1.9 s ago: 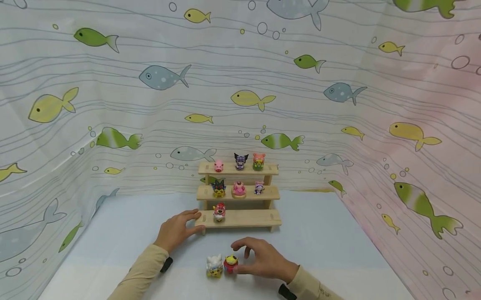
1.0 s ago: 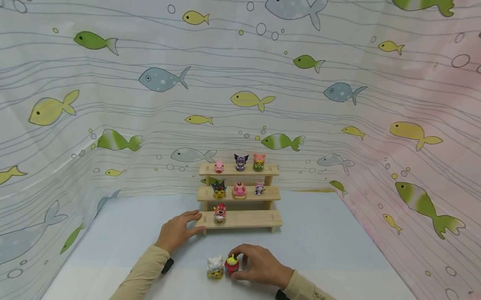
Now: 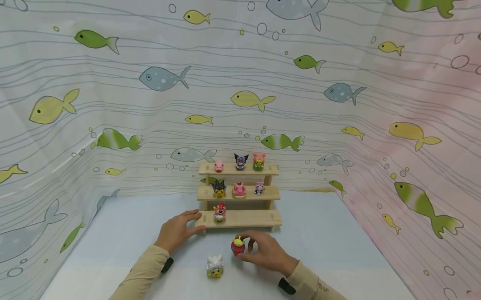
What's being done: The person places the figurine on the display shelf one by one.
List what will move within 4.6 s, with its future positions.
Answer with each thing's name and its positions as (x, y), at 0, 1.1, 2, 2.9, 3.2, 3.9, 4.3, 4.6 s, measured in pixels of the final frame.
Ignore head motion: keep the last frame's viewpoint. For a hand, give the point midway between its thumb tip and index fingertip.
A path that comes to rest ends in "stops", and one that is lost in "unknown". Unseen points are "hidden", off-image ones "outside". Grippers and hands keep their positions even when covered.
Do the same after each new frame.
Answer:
red figurine with yellow top: (238, 245) (240, 219) (239, 213) stops
right hand: (232, 249) (235, 220) (234, 214) (236, 213) (240, 212) (242, 214) (238, 220) (231, 226)

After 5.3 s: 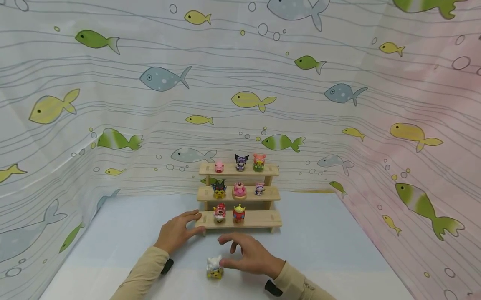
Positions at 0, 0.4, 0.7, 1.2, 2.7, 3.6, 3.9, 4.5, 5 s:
yellow figurine with white hood: (215, 268) (215, 268) (215, 267) (215, 267) (223, 261) (249, 236) (255, 227) (262, 219) (262, 214)
right hand: (214, 253) (211, 262) (208, 266) (208, 268) (218, 262) (243, 237) (250, 229) (257, 220) (257, 214)

